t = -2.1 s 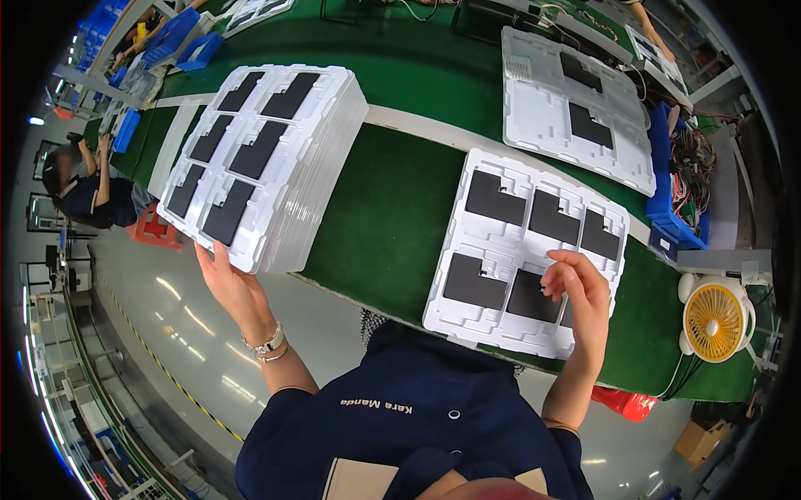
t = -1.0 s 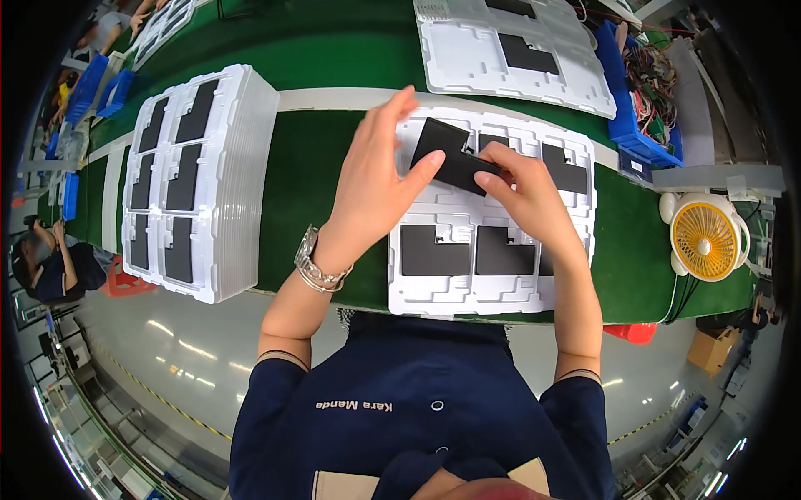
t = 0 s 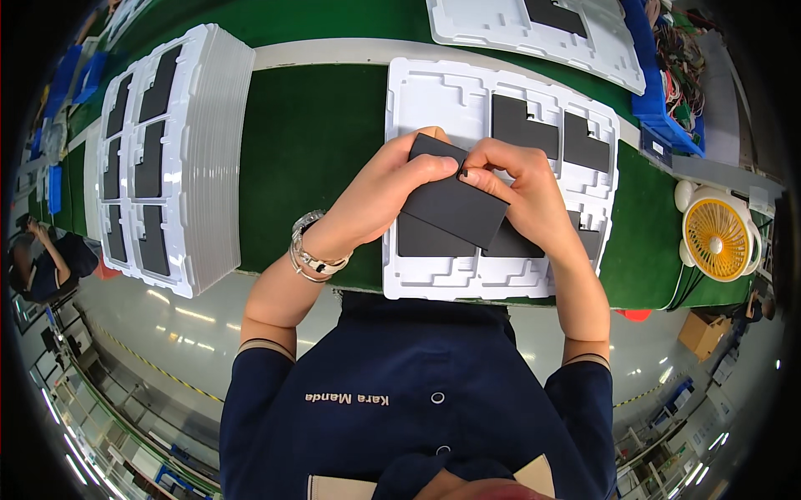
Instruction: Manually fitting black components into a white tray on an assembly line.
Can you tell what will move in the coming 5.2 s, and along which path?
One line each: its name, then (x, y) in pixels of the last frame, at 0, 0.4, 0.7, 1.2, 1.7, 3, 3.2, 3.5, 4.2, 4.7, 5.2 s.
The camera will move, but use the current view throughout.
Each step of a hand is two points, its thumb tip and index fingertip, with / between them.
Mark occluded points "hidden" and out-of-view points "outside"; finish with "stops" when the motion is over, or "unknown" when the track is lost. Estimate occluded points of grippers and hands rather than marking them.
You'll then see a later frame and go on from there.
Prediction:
black L-shaped battery: (451, 197) (451, 198) (459, 197) (446, 171) (448, 172) (447, 178) (447, 178) (448, 179) (437, 126) (442, 113) (442, 113)
black L-shaped battery: (522, 126) (522, 126) (522, 126) (522, 126) (522, 126) (522, 126) (522, 126) (522, 126) (514, 130) (522, 142) (455, 162)
left hand: (449, 158)/(443, 172) (451, 161)/(442, 176) (457, 175)/(443, 174) (453, 170)/(435, 155) (454, 170)/(437, 154) (453, 169)/(438, 160) (455, 169)/(438, 159) (455, 169)/(438, 158) (421, 108)/(408, 96) (443, 111)/(436, 78) (465, 164)/(455, 149)
right hand: (458, 175)/(467, 173) (458, 175)/(468, 175) (473, 163)/(475, 172) (470, 170)/(473, 162) (473, 165)/(474, 162) (465, 166)/(463, 166) (466, 165)/(466, 166) (467, 164)/(465, 165) (520, 115)/(522, 99) (532, 118)/(536, 112) (488, 151)/(484, 139)

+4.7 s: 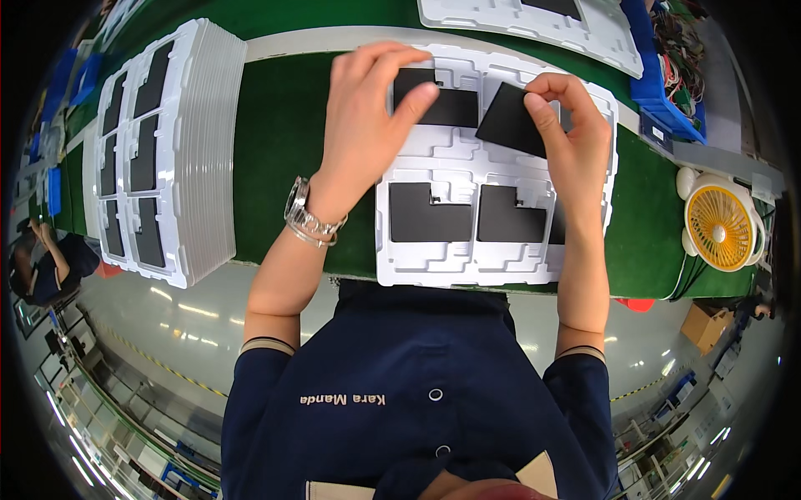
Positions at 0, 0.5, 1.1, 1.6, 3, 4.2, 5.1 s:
black L-shaped battery: (516, 122) (446, 143) (444, 145) (445, 147) (445, 154) (512, 105) (512, 105)
black L-shaped battery: (580, 126) (580, 126) (580, 126) (580, 126) (580, 126) (577, 128) (455, 165)
left hand: (434, 93)/(426, 60) (458, 145)/(447, 131) (456, 154)/(436, 138) (458, 154)/(440, 141) (449, 146)/(437, 146) (430, 125)/(427, 89) (474, 175)/(458, 155)
right hand: (527, 99)/(531, 93) (481, 132)/(478, 120) (470, 143)/(475, 142) (471, 144)/(475, 142) (467, 139)/(461, 137) (576, 118)/(583, 99) (473, 144)/(473, 131)

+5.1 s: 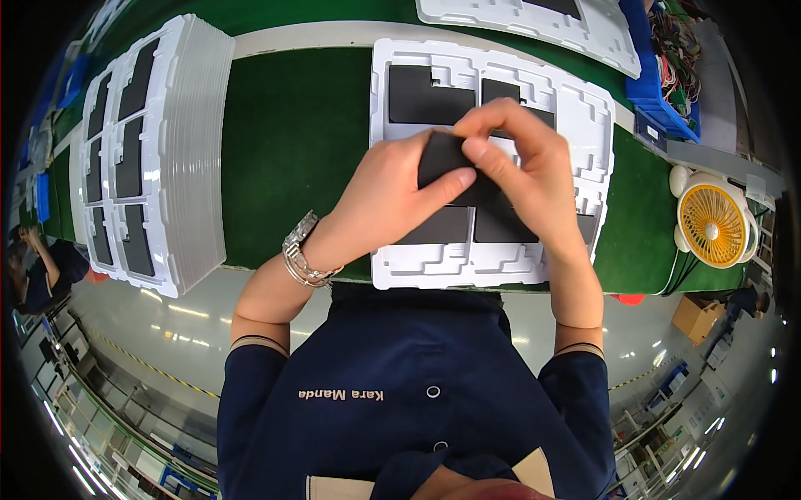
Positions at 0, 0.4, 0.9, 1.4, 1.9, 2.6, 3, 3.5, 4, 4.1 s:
black L-shaped battery: (456, 169) (437, 150) (439, 152) (436, 148) (436, 152) (438, 154) (442, 158) (597, 143) (579, 129) (579, 129)
left hand: (471, 176)/(453, 155) (452, 153)/(435, 139) (454, 158)/(436, 141) (448, 149)/(428, 135) (444, 148)/(429, 145) (447, 153)/(430, 145) (445, 141)/(442, 131) (430, 125)/(433, 98) (418, 112)/(424, 93) (418, 112)/(424, 93)
right hand: (471, 145)/(470, 132) (470, 148)/(469, 136) (471, 148)/(477, 144) (466, 139)/(469, 138) (458, 144)/(456, 144) (460, 143)/(455, 143) (471, 155)/(474, 147) (616, 134)/(611, 135) (556, 145)/(570, 135) (546, 140)/(560, 131)

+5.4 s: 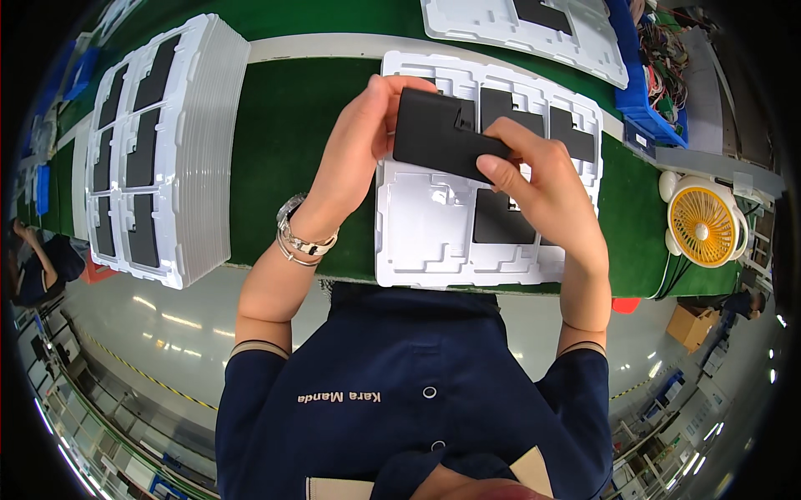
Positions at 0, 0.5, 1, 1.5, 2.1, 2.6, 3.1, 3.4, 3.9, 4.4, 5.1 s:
black L-shaped battery: (446, 139) (454, 172) (452, 183) (452, 181) (441, 148) (445, 151) (443, 149) (447, 156) (447, 155) (444, 152) (444, 213)
black L-shaped battery: (503, 221) (503, 221) (503, 221) (503, 221) (503, 221) (503, 221) (503, 221) (503, 221) (503, 221) (503, 221) (489, 201)
left hand: (395, 86)/(434, 97) (448, 150)/(453, 145) (450, 155)/(458, 154) (453, 160)/(456, 158) (449, 150)/(435, 136) unknown
right hand: (476, 166)/(485, 158) (477, 149)/(475, 148) (461, 167)/(465, 161) (463, 163)/(469, 161) (463, 153)/(468, 145) (471, 150)/(472, 147) (464, 148)/(466, 146) (463, 152)/(461, 151) (463, 147)/(458, 144) (463, 143)/(453, 142) (476, 209)/(475, 201)

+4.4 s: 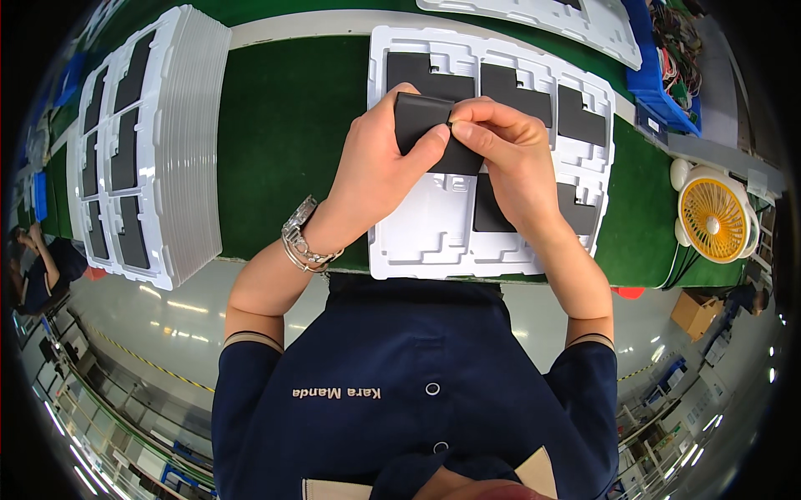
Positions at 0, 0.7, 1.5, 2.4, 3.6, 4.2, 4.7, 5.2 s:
black L-shaped battery: (437, 135) (441, 201) (428, 211) stops
black L-shaped battery: (493, 211) (482, 189) (467, 162) (448, 141) (443, 145) (495, 183) (504, 208) (504, 208)
left hand: (444, 132)/(428, 122) (394, 79)/(410, 60) (475, 176)/(465, 144) (460, 147)/(438, 127) (451, 146)/(435, 138) (425, 189)/(421, 140) (403, 229)/(398, 172) (439, 213)/(440, 147)
right hand: (459, 124)/(449, 123) (476, 195)/(475, 186) (477, 144)/(485, 125) (478, 137)/(481, 139) (463, 138)/(460, 137) (528, 167)/(528, 169) (558, 202)/(560, 188) (578, 205)/(592, 183)

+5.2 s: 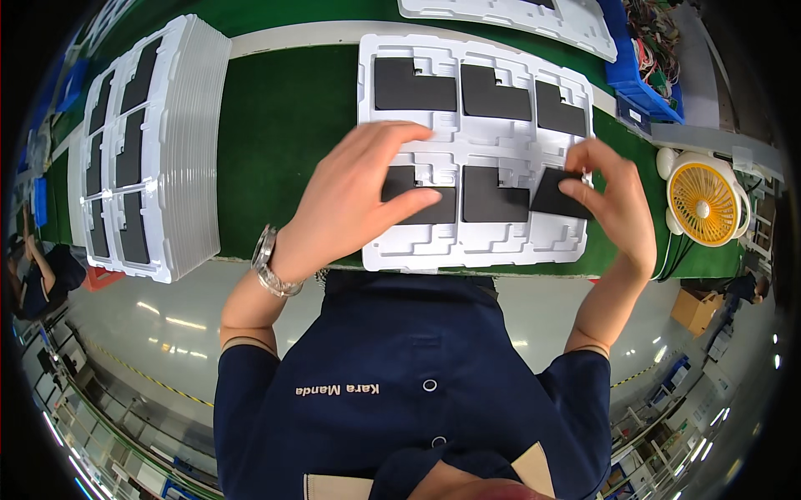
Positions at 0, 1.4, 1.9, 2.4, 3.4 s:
black L-shaped battery: (561, 196) (426, 133) (423, 137) (422, 136) (555, 208)
left hand: (427, 203)/(426, 141) (438, 144)/(420, 127) (432, 138)/(416, 135) (428, 136)/(415, 133) (364, 164)/(351, 125)
right hand: (562, 192)/(574, 168) (457, 129)/(460, 130) (445, 134)/(444, 134) (442, 129)/(436, 129) (582, 210)/(587, 194)

